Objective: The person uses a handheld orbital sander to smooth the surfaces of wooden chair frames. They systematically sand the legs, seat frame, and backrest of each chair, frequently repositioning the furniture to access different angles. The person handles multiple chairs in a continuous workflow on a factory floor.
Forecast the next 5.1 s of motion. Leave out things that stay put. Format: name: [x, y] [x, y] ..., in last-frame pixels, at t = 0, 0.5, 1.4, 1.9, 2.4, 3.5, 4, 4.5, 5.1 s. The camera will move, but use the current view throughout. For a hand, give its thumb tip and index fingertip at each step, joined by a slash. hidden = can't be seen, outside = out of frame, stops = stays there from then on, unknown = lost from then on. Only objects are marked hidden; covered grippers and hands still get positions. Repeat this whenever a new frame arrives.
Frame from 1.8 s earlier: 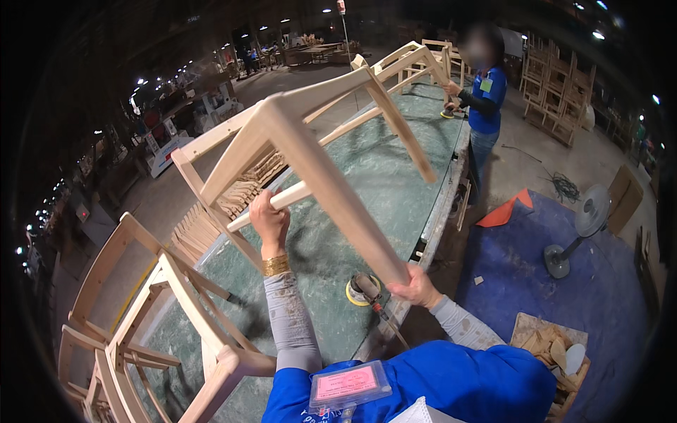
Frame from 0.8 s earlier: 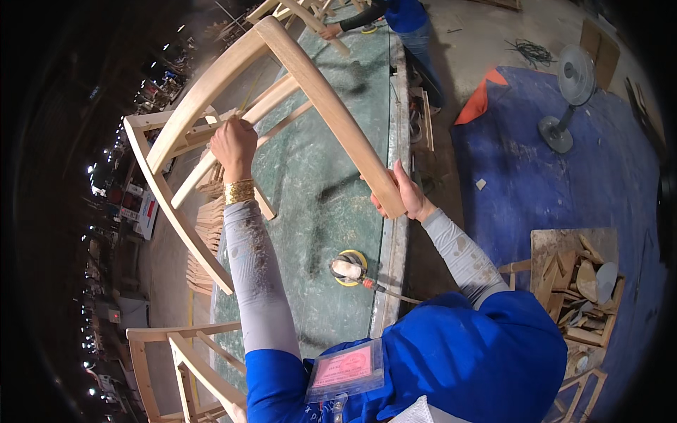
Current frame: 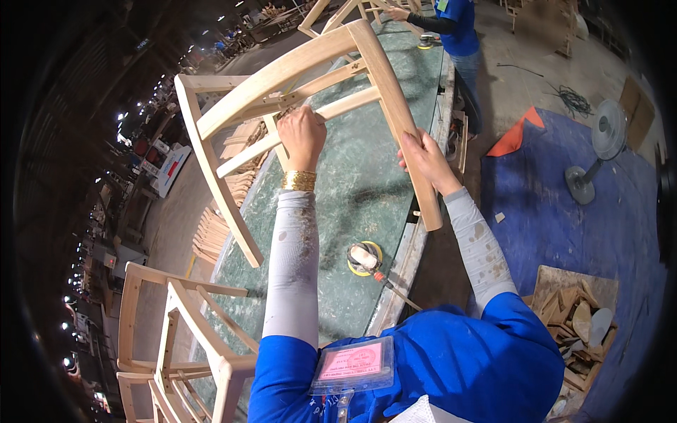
light wooden chair frame: [291, 106] [285, 120] [308, 139] [296, 134] [280, 143] stops
light wooden chair frame: [185, 338] [185, 338] [185, 338] [185, 338] [185, 338] [206, 370] [188, 384] [157, 349] [172, 328]
orbital sander with yellow pad: [364, 258] [364, 258] [364, 258] [354, 265] [340, 291] [340, 291] [340, 291] [340, 291] [365, 255]
left hand: [312, 114]/[309, 119] [329, 139]/[316, 125] [267, 199]/[248, 193] [372, 285]/[370, 275] [307, 372]/[285, 375] [294, 419]/[283, 414] outside [146, 408]/[157, 405] [146, 416]/[154, 411]
right hand: [403, 135]/[401, 136] [386, 81]/[381, 89] [381, 170]/[394, 155] [369, 156]/[382, 141] [197, 245]/[194, 236] [232, 222]/[225, 218] [197, 243]/[198, 238] [269, 248]/[266, 234] [365, 255]/[364, 228]

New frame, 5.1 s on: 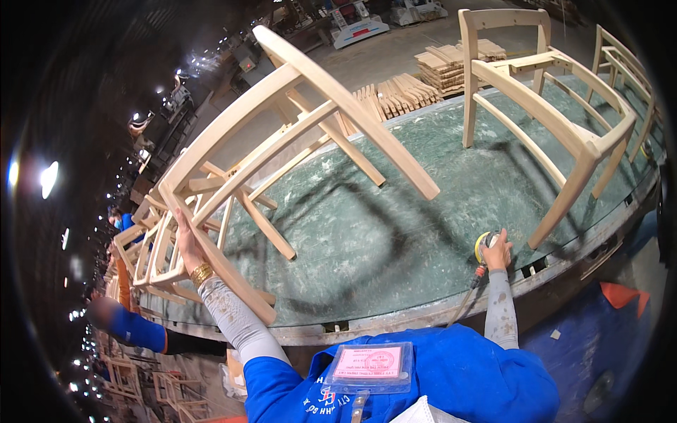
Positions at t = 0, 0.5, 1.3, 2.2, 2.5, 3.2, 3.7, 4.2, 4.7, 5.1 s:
light wooden chair frame: [280, 153] [280, 153] [287, 167] [277, 159] [250, 166] [199, 206] [189, 220] [189, 217] stops
orbital sander with yellow pad: [490, 249] [489, 249] [249, 98] [221, 139] [232, 136] [246, 120] [263, 118] [258, 120] [255, 117] [244, 111]
left hand: [177, 208]/[189, 207] [178, 209]/[192, 210] [193, 228]/[203, 228] [196, 224]/[202, 216] [199, 221]/[203, 213] stops
right hand: [485, 247]/[506, 227] [490, 253]/[502, 228] [341, 55]/[337, 18] [352, 95]/[307, 78] [339, 90]/[305, 84] [327, 75]/[300, 69] [339, 79]/[309, 69] [334, 85]/[307, 81] [336, 82]/[302, 79] [322, 68]/[286, 62]

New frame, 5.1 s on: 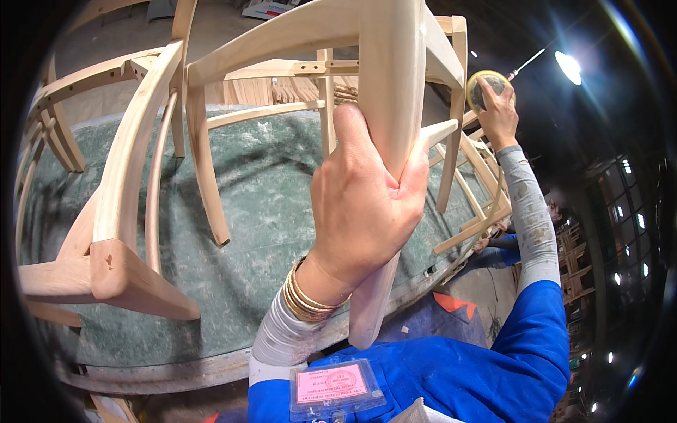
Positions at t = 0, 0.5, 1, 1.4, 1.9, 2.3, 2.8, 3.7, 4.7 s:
light wooden chair frame: [338, 90] [342, 91] [342, 90] [354, 88] [364, 83] [379, 84] [379, 92] [400, 114] [359, 99]
orbital sander with yellow pad: [490, 93] [489, 85] [491, 94] [490, 83] [490, 107] [497, 105] [479, 106] [442, 238] [452, 211]
left hand: [415, 150]/[377, 129] [419, 152]/[379, 129] [419, 165]/[379, 141] [419, 161]/[375, 138] [408, 152]/[366, 132] [406, 151]/[364, 133] [408, 148]/[364, 132] [341, 121]/[299, 114] [315, 106]/[263, 106]
right hand: [489, 107]/[478, 76] [488, 97]/[481, 65] [490, 104]/[485, 74] [485, 95]/[486, 63] [487, 123]/[494, 93] [492, 118]/[489, 89] [477, 119]/[463, 96] [444, 241]/[453, 223] [453, 219]/[461, 197]

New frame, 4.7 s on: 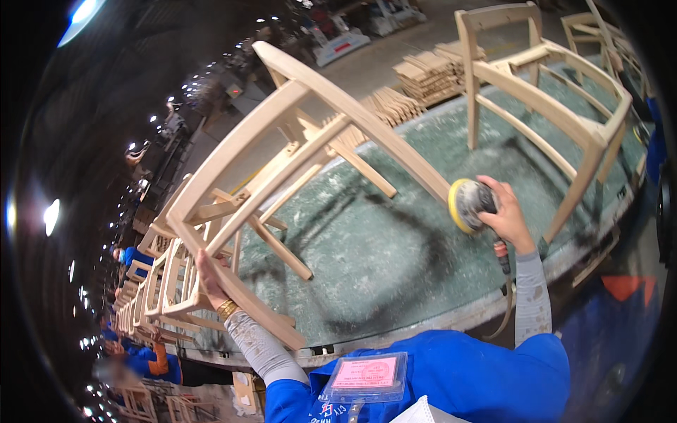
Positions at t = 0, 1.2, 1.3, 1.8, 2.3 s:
light wooden chair frame: [286, 174] [252, 200] [246, 203] [237, 202] [233, 205]
orbital sander with yellow pad: [473, 205] [458, 264] [456, 268] [225, 251] [218, 234]
left hand: [200, 253]/[206, 249] [205, 252]/[225, 244] [227, 272]/[244, 263] [237, 284]/[254, 276] [244, 278]/[256, 273]
right hand: [485, 214]/[481, 179] [456, 265]/[460, 240] [453, 267]/[457, 241] [242, 255]/[211, 234] [230, 238]/[200, 220]

